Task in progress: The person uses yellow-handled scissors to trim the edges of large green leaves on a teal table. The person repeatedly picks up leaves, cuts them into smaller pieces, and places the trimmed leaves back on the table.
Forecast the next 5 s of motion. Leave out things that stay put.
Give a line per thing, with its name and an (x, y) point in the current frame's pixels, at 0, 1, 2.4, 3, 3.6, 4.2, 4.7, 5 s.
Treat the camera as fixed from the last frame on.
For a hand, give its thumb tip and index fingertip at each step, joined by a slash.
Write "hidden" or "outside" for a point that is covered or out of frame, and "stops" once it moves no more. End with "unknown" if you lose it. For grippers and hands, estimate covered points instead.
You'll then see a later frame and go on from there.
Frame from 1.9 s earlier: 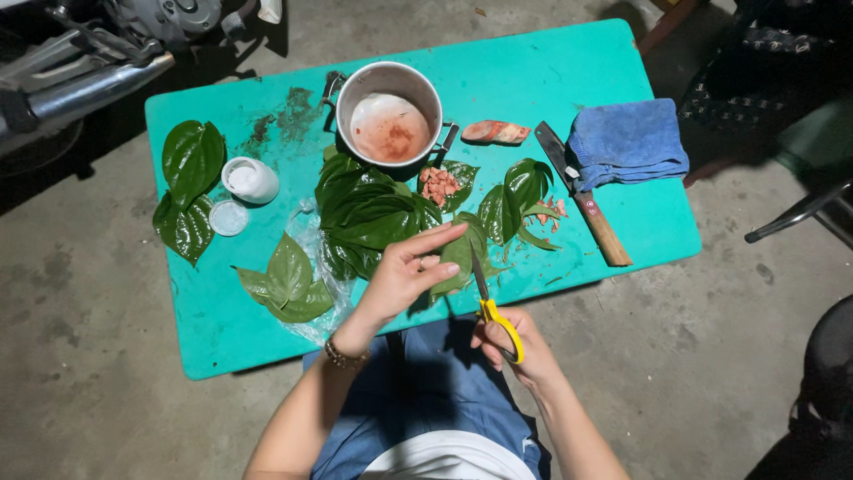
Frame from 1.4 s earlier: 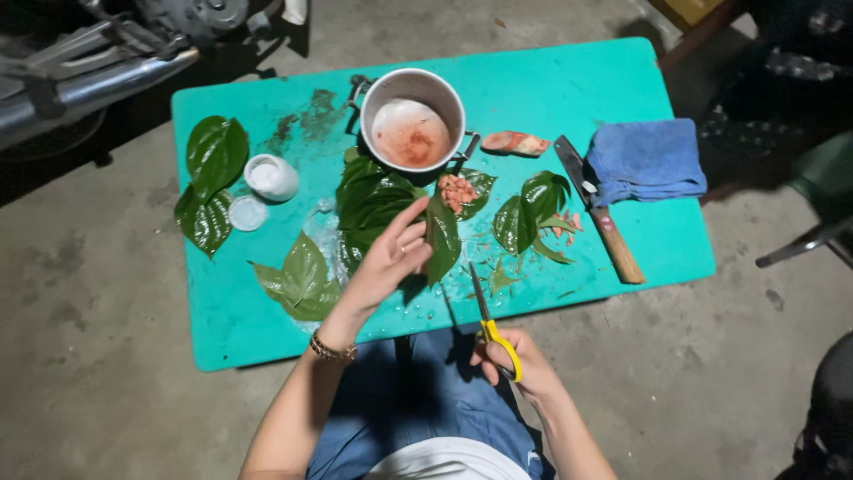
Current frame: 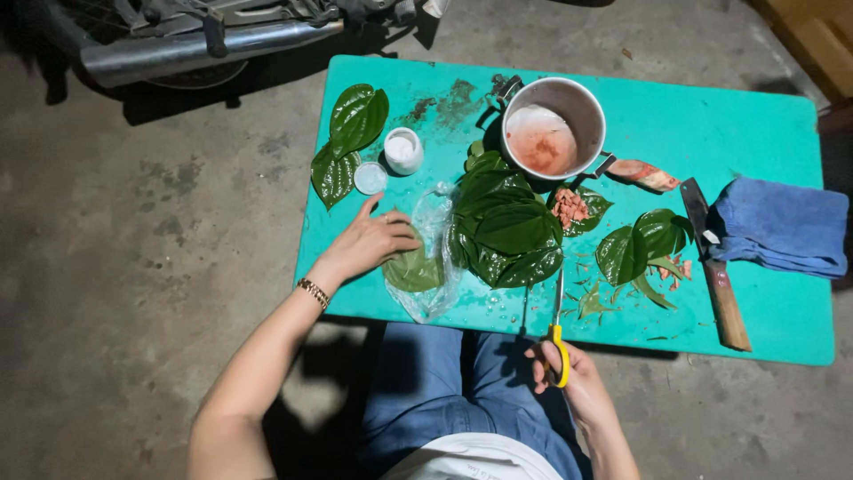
yellow-handled scissors: (556, 331) (625, 276) (626, 340) (682, 292) (680, 306) (637, 313) (594, 343) (596, 343)
trimmed green leaf: (413, 264) (539, 305) (592, 303) (612, 303) (606, 318) (605, 303) (598, 296) (600, 298)
left hand: (398, 255)/(415, 247) (538, 270)/(561, 285) (601, 304)/(613, 302) (595, 305)/(612, 283) (558, 290)/(575, 277) (593, 302)/(614, 283) (584, 297)/(604, 273) (586, 297)/(605, 272)
right hand: (547, 345)/(529, 356) (583, 289)/(580, 276) (619, 355)/(597, 359) (647, 299)/(635, 296) (632, 316)/(638, 303) (619, 323)/(596, 314) (582, 362)/(561, 357) (589, 361)/(565, 365)

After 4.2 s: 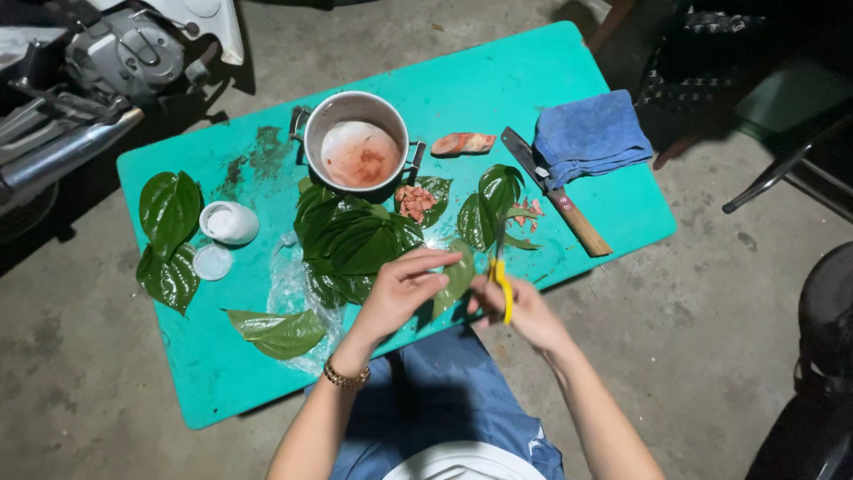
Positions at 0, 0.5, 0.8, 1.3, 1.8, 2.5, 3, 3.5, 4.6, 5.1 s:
yellow-handled scissors: (498, 269) (476, 312) (478, 311) (483, 313) (484, 313) (464, 319) (464, 316) (470, 313) (468, 322) (470, 324)
trimmed green leaf: (453, 277) (448, 273) (449, 275) (449, 281) (442, 284) (431, 267) (432, 266) (436, 267) (435, 266) (441, 271)
left hand: (446, 280)/(457, 256) (441, 278)/(448, 250) (442, 278)/(446, 249) (441, 284)/(449, 253) (436, 284)/(450, 249) (429, 274)/(416, 233) (430, 275)/(412, 234) (433, 275)/(416, 233) (437, 278)/(415, 237) (440, 283)/(429, 236)
right hand: (485, 286)/(471, 285) (470, 334)/(457, 337) (474, 332)/(463, 343) (480, 337)/(474, 348) (480, 337)/(482, 353) (461, 343)/(449, 344) (461, 336)/(448, 343) (463, 332)/(459, 348) (468, 343)/(459, 353) (476, 343)/(459, 360)

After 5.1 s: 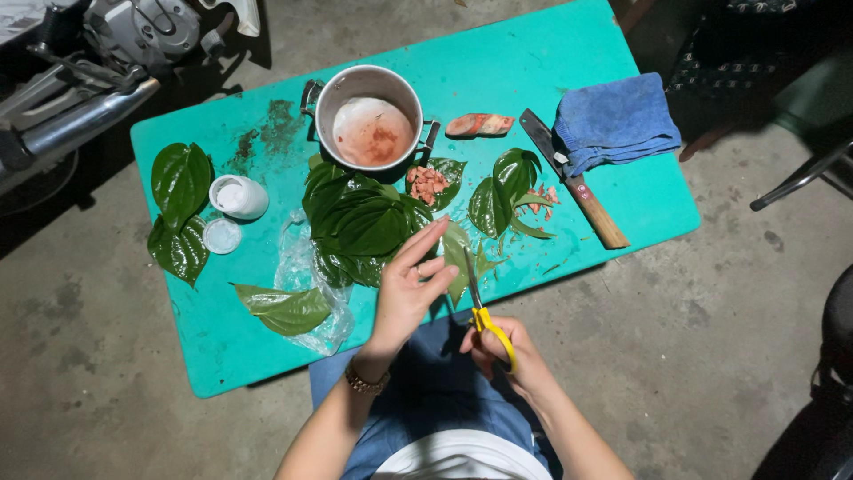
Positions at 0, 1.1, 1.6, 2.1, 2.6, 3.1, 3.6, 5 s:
yellow-handled scissors: (481, 313) (473, 312) (462, 323) (490, 299) (559, 259) (552, 236) (552, 233) (543, 216)
trimmed green leaf: (454, 259) (449, 263) (432, 244) (420, 241) (420, 237) (406, 221) (368, 218) (376, 217)
left hand: (452, 271)/(443, 222) (443, 275)/(448, 226) (427, 252)/(430, 202) (426, 259)/(407, 201) (431, 245)/(418, 210) (417, 226)/(411, 203) (377, 222)/(363, 200) (372, 223)/(339, 188)
right hand: (487, 333)/(469, 349) (483, 334)/(472, 350) (475, 344)/(464, 356) (496, 316)/(482, 323) (551, 282)/(554, 282) (553, 255)/(570, 267) (561, 244)/(573, 244) (495, 272)/(494, 268)

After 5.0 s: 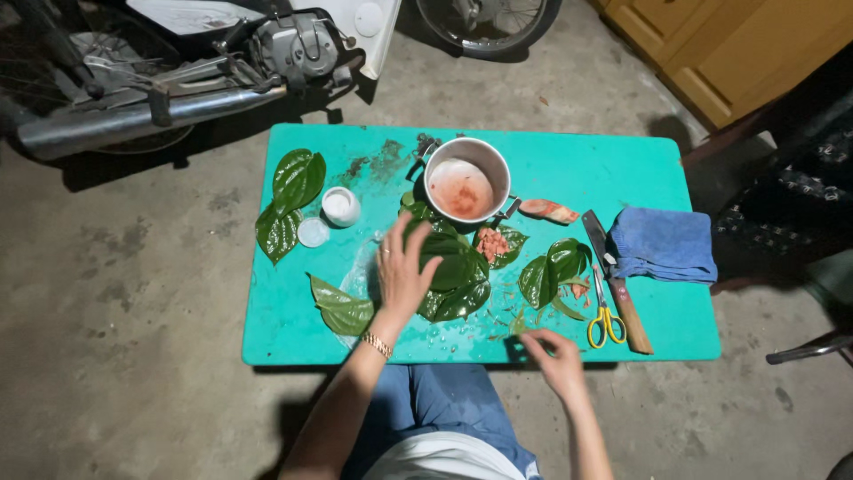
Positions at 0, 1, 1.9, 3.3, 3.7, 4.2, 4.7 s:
yellow-handled scissors: (602, 311) (602, 311) (602, 311) (602, 311) (602, 311) (596, 316) (506, 294)
pale green leaf: hidden hidden (425, 281) (316, 283) (328, 282) (310, 176) (322, 202)
small white jar: (340, 205) (340, 205) (340, 205) (340, 205) (340, 205) (340, 205) (354, 222)
pile of dark green leaves: (445, 273) (433, 278) (427, 274) stops
left hand: (437, 264)/(423, 228) (423, 279)/(397, 258) (408, 291)/(408, 282) (310, 307)/(319, 299) (314, 303)/(299, 276) (361, 225)/(314, 188) (366, 241)/(329, 216)
right hand: (526, 340)/(524, 336) (456, 308)/(466, 297) (469, 301)/(471, 292) (525, 254)/(522, 251) (588, 314)/(605, 286) (601, 339)/(613, 328) (518, 309)/(522, 293)

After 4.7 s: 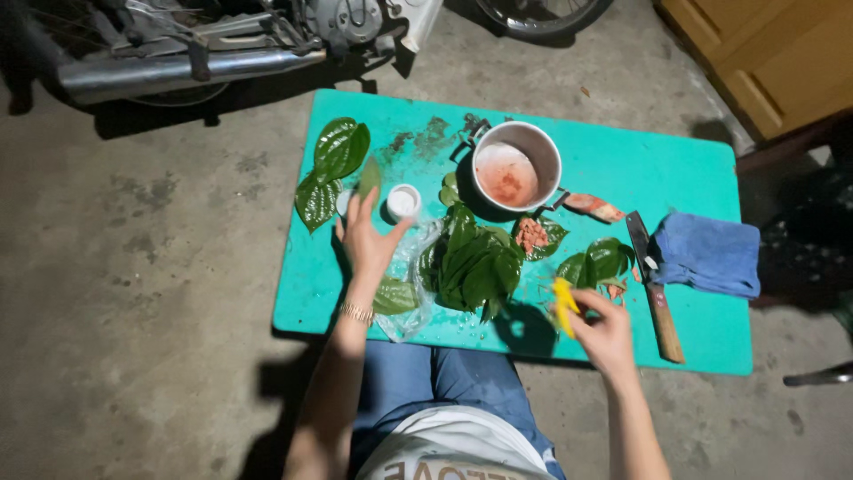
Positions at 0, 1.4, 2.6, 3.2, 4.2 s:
yellow-handled scissors: (561, 296) (431, 214) (431, 309) (419, 313) (405, 312)
pale green leaf: (369, 179) (327, 260) (379, 245) (375, 244) (371, 253)
left hand: (408, 223)/(374, 194) (337, 281)/(309, 255) (382, 271)/(390, 255) (379, 272)/(386, 255) (375, 279)/(380, 258)
right hand: (557, 311)/(562, 296) (459, 225)/(462, 210) (470, 309)/(456, 331) (453, 324)/(448, 333) (442, 327)/(442, 318)

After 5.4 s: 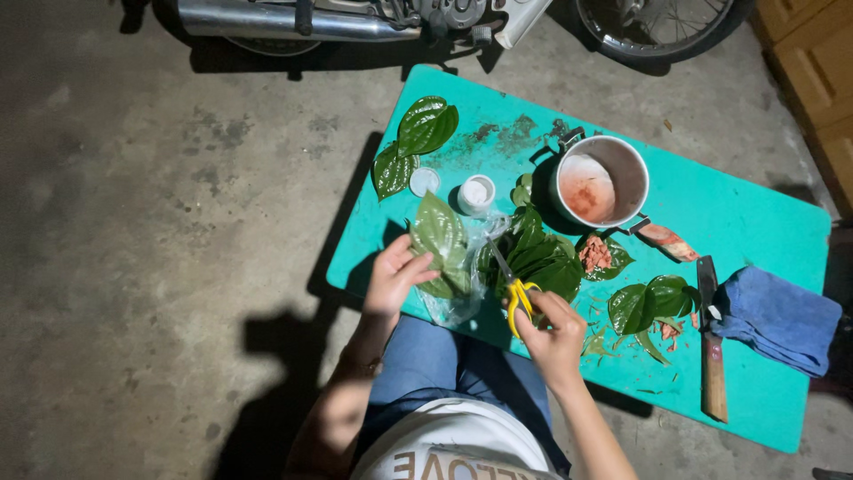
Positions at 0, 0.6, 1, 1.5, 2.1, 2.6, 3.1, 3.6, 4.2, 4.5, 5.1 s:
yellow-handled scissors: (513, 285) (536, 309) (548, 312) (552, 318) (557, 329) (562, 341) (569, 344) (552, 335) (564, 336) (564, 339) (676, 399)
pale green leaf: (439, 233) (468, 154) (482, 151) stops
pointed light green leaf: (448, 280) (448, 280) (448, 280) (448, 280) (448, 280) (448, 284) (376, 246) (376, 262) (382, 234) hidden hidden
bunch of glossy green leaves: (416, 141) (416, 141) (426, 114) (407, 95) (394, 139) (445, 267) (374, 234) (377, 241) (369, 198) (401, 225) (724, 279)
clear plastic bag: (465, 276) (465, 276) (465, 276) (465, 276) (465, 276) (484, 257) (418, 263) (405, 268) stops
left hand: (428, 255)/(432, 238) (463, 165)/(458, 147) (420, 123)/(398, 104) (390, 94)/(388, 101) (352, 162)/(353, 154) (469, 321)/(454, 264) (348, 256)/(375, 241) (372, 260)/(370, 213) (359, 197)/(361, 185) (387, 229)/(379, 208) (537, 247)/(527, 200)
right hand: (514, 309)/(521, 297) (534, 332)/(536, 320) (546, 337)/(548, 322) (545, 338)/(549, 326) (550, 350)/(553, 337) (555, 360)/(558, 348) (560, 365)/(562, 356) (544, 357)/(546, 346) (556, 357)/(558, 348) (553, 359)/(555, 352) (659, 407)/(662, 403)

